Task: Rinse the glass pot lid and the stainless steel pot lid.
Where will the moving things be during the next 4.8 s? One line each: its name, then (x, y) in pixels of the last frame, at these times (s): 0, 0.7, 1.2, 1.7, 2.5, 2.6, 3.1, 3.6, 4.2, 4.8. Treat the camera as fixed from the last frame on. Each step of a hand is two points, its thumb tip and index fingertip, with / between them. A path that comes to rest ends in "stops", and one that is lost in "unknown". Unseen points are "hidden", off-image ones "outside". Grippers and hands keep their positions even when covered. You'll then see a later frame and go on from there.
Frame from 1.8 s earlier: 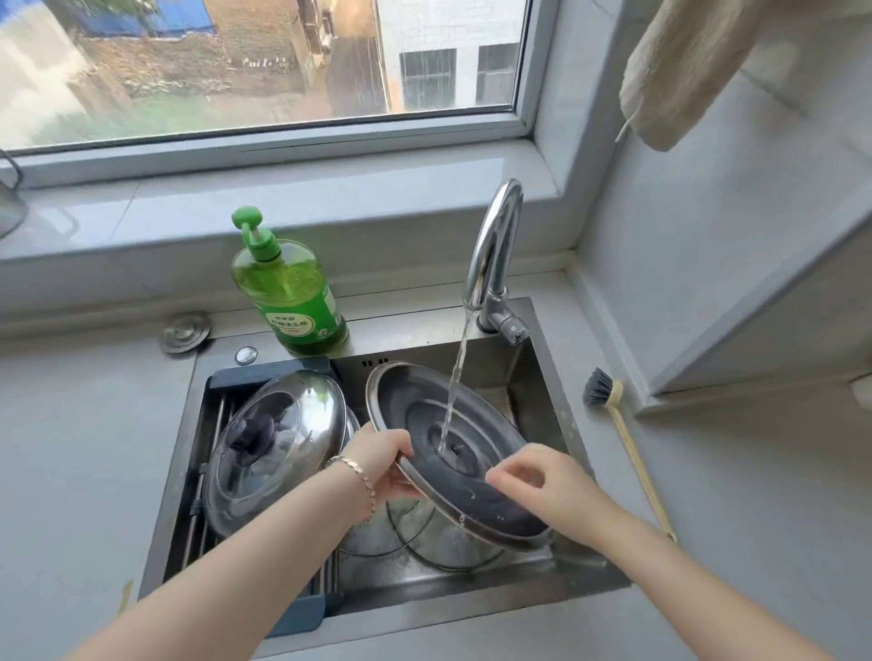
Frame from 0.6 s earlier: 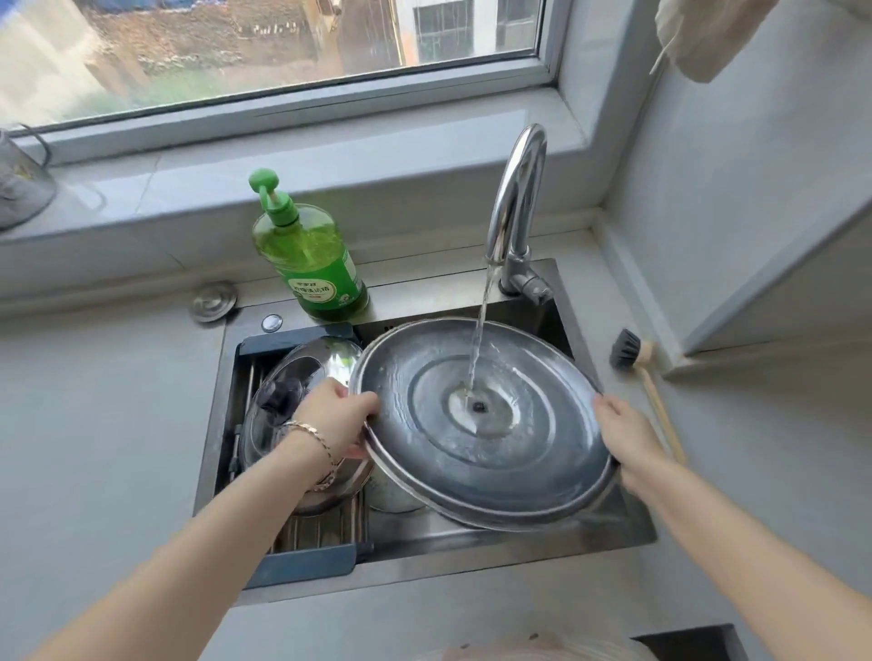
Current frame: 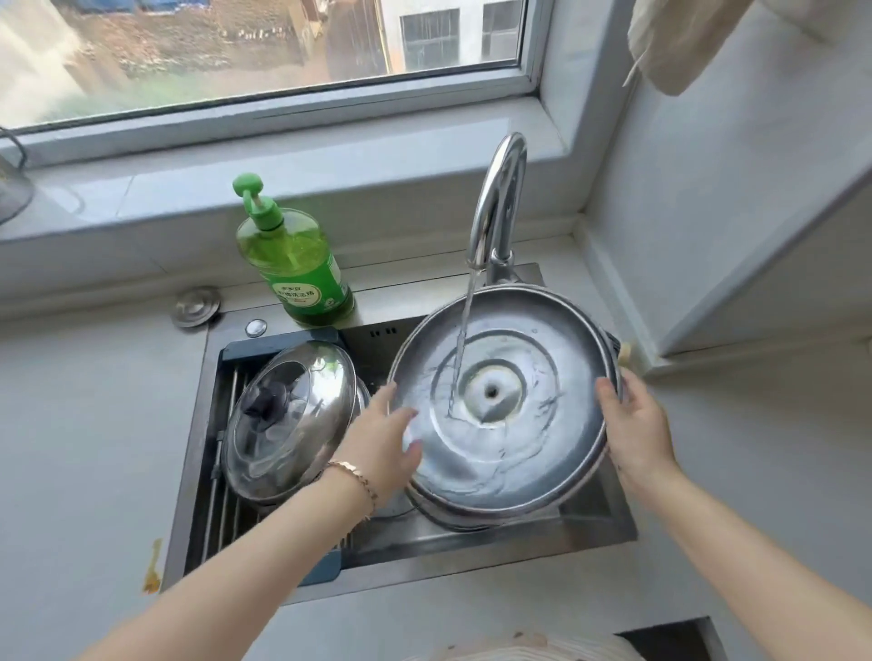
stainless steel pot lid with black knob: (500, 405) (437, 405) (473, 405) (513, 412) (419, 396) (416, 403) (421, 416) (463, 396) (430, 401) (317, 359)
left hand: (423, 433)/(417, 393) (406, 377)/(419, 398) (343, 377)/(370, 399) (389, 427)/(403, 442) (310, 325)/(326, 348) (301, 327)/(315, 349) (299, 347)/(329, 370) (336, 331)/(363, 356) (323, 327)/(325, 372) (151, 318)/(188, 355)
right hand: (598, 378)/(593, 364) (501, 356)/(493, 357) (580, 381)/(566, 395) (634, 355)/(622, 384) (512, 427)/(496, 430) (509, 431)/(496, 432) (469, 354)/(466, 335) (353, 362)/(352, 319) (470, 338)/(474, 335) (429, 394)/(421, 421)

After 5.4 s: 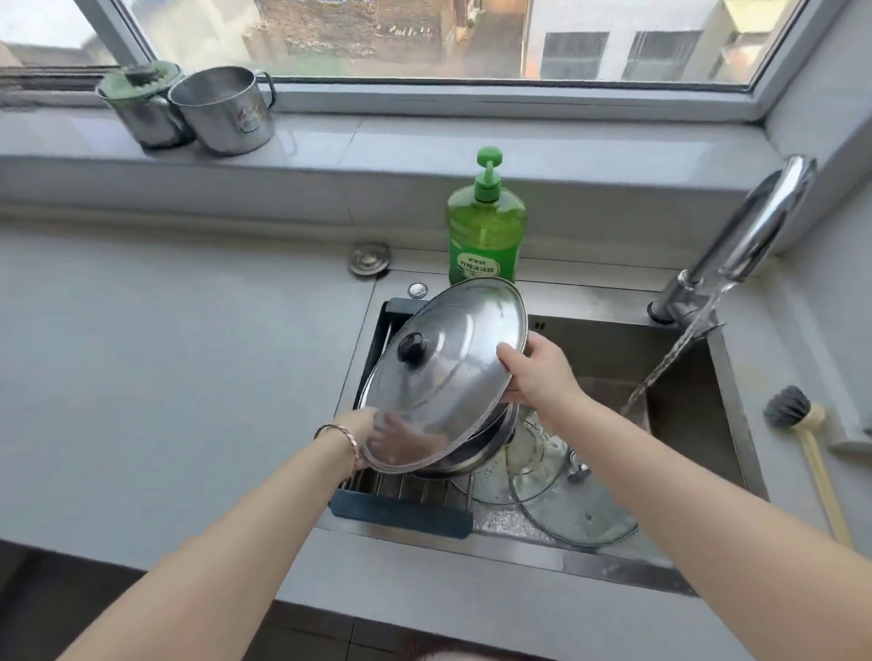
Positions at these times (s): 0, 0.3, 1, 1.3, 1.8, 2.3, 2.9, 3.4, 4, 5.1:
stainless steel pot lid with black knob: (443, 375) (444, 390) (455, 388) stops
glass pot lid with round chrome knob: (518, 461) (518, 461) (518, 461) (518, 461) (545, 417) (680, 411) (730, 399) (792, 370) (823, 392) (713, 368)
left hand: (378, 415)/(383, 427) (392, 431)/(386, 430) (558, 409)/(566, 409) (569, 469)/(575, 472) (529, 454)/(531, 450) (573, 452)/(553, 436) (581, 346)/(594, 339) (587, 384)/(575, 379) (752, 470)/(738, 403) (562, 334)/(580, 330)
right hand: (499, 344)/(494, 340) (509, 380)/(503, 371) (618, 475)/(609, 473) (626, 466)/(617, 462) (555, 443)/(559, 438) (702, 433)/(691, 400) (702, 492)/(692, 457) (802, 390)/(811, 373) (742, 394)/(726, 376) (670, 340)/(651, 364)

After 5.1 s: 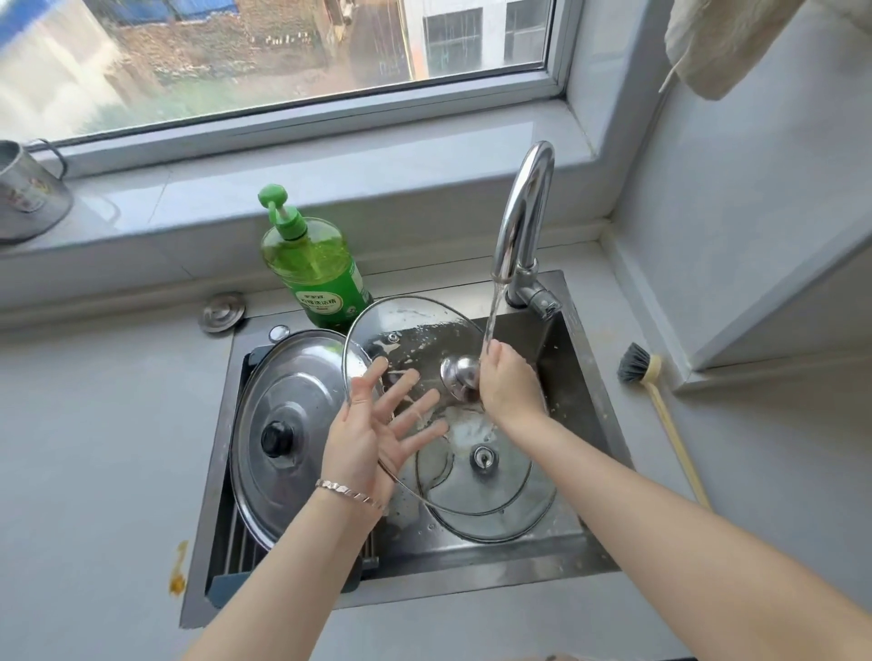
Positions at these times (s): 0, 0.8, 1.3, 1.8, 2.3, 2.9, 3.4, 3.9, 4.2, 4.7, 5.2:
glass pot lid with round chrome knob: (443, 402) (454, 384) (545, 411) (512, 406) (457, 437) (299, 444) (279, 461) (289, 466) stops
left hand: (362, 372)/(391, 358) (366, 360)/(403, 344) (419, 415)/(467, 417) (397, 391)/(424, 411) (364, 358)/(379, 382) (238, 473)/(245, 480) (247, 479)/(262, 477) (259, 496)/(222, 491) (379, 442)/(394, 437) (453, 465)/(452, 457) (443, 474)/(440, 466)
right hand: (490, 340)/(481, 368) (515, 371)/(544, 361) (614, 349)/(626, 356) (597, 366)/(596, 375) (524, 439)/(521, 459) (337, 386)/(360, 399) (296, 427)/(317, 429) (328, 447)/(348, 414) (453, 458)/(451, 456) (488, 468)/(499, 463) (490, 455)/(484, 467)

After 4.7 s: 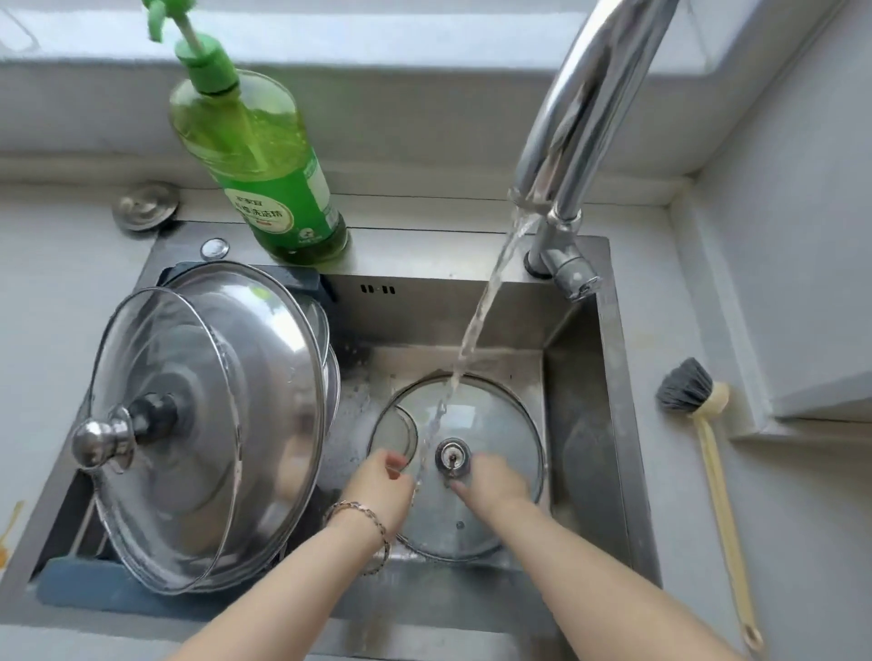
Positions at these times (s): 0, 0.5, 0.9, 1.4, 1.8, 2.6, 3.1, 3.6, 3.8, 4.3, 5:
dark-rimmed glass pot lid with flat metal center: (456, 463) (456, 464) (481, 434) (446, 473) (385, 421) (396, 386) (432, 441) (427, 401) (435, 363) (550, 419) (444, 460)
left hand: (405, 471)/(408, 458) (387, 482)/(388, 467) (379, 429)/(393, 459) (290, 380)/(366, 419) (227, 319)/(307, 363) (346, 293)/(374, 353) (369, 324)/(395, 393) (319, 282)/(365, 349) (279, 256)/(346, 314) (416, 409)/(406, 434) (418, 452)/(439, 435)
right hand: (453, 475)/(470, 469) (460, 459)/(448, 473) (512, 436)/(516, 453) (474, 431)/(526, 370) (417, 367)/(431, 324) (451, 388)/(456, 382) (477, 250)/(486, 262) (538, 319)/(529, 358) (571, 365)/(533, 388) (716, 300)/(714, 345) (449, 530)/(495, 523)

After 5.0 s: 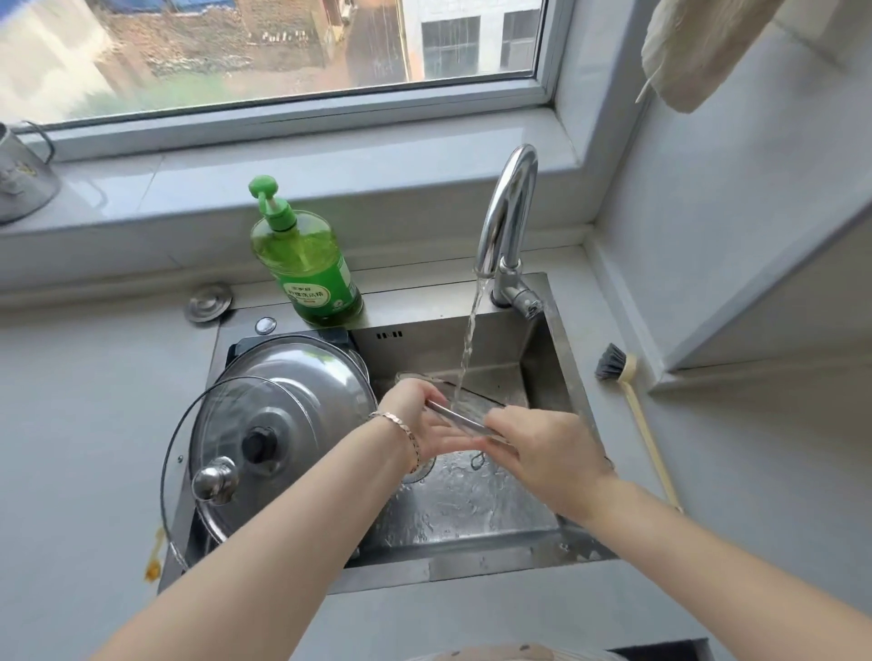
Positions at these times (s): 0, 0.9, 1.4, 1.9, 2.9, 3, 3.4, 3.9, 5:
dark-rimmed glass pot lid with flat metal center: (463, 412) (515, 387) (525, 418) (451, 373) (453, 412) (454, 401) (472, 370) (468, 381) (486, 426)
left hand: (448, 413)/(457, 404) (408, 387)/(442, 400) (396, 416)/(435, 427) (339, 341)/(371, 347) (439, 403)/(447, 404) (430, 390)/(446, 408) (441, 378)/(449, 396) (452, 381)/(443, 391) (446, 414)/(445, 429)
right hand: (473, 435)/(496, 437) (623, 328)/(592, 340) (619, 376)/(604, 377) (551, 380)/(531, 393) (519, 435)/(518, 452) (506, 438)/(507, 452) (482, 439)/(469, 452) (500, 441)/(495, 453) (482, 394)/(486, 407)

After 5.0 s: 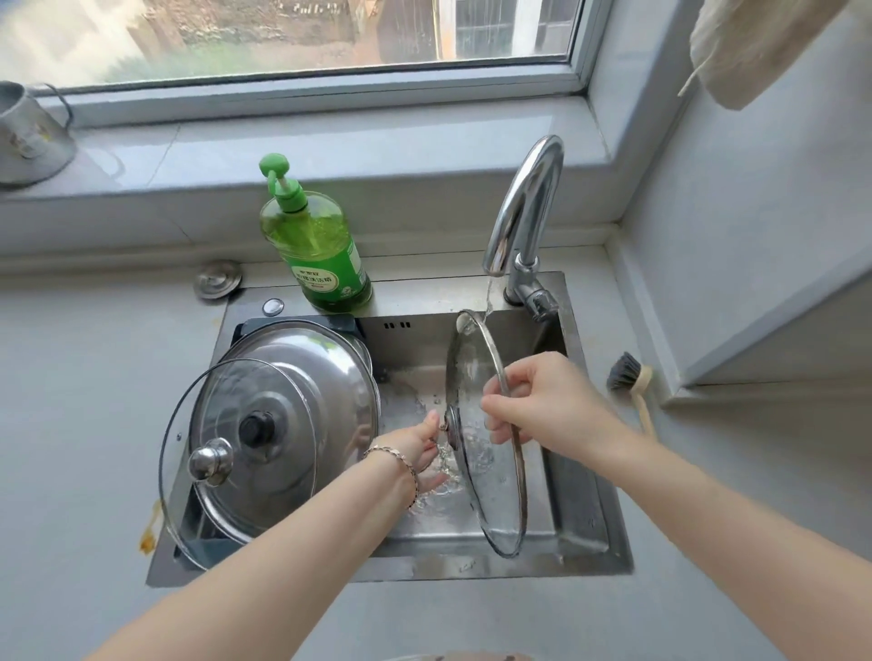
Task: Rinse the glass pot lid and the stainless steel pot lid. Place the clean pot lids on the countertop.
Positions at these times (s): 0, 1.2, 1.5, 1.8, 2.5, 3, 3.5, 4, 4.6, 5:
glass pot lid with round chrome knob: (237, 462) (222, 471) (234, 470) (301, 436) (419, 279) (312, 361) outside outside outside outside
dark-rimmed glass pot lid with flat metal center: (486, 432) (45, 352) outside outside (191, 341) (87, 381) outside outside outside outside
left hand: (446, 415)/(445, 429) (12, 327)/(19, 348) outside outside (158, 331)/(176, 343) (10, 369)/(73, 373) outside outside outside outside
right hand: (485, 401)/(487, 415) (166, 497)/(197, 450) (185, 480)/(203, 453) (234, 420)/(258, 386) (384, 389)/(347, 336) (234, 361)/(245, 322) outside outside outside outside

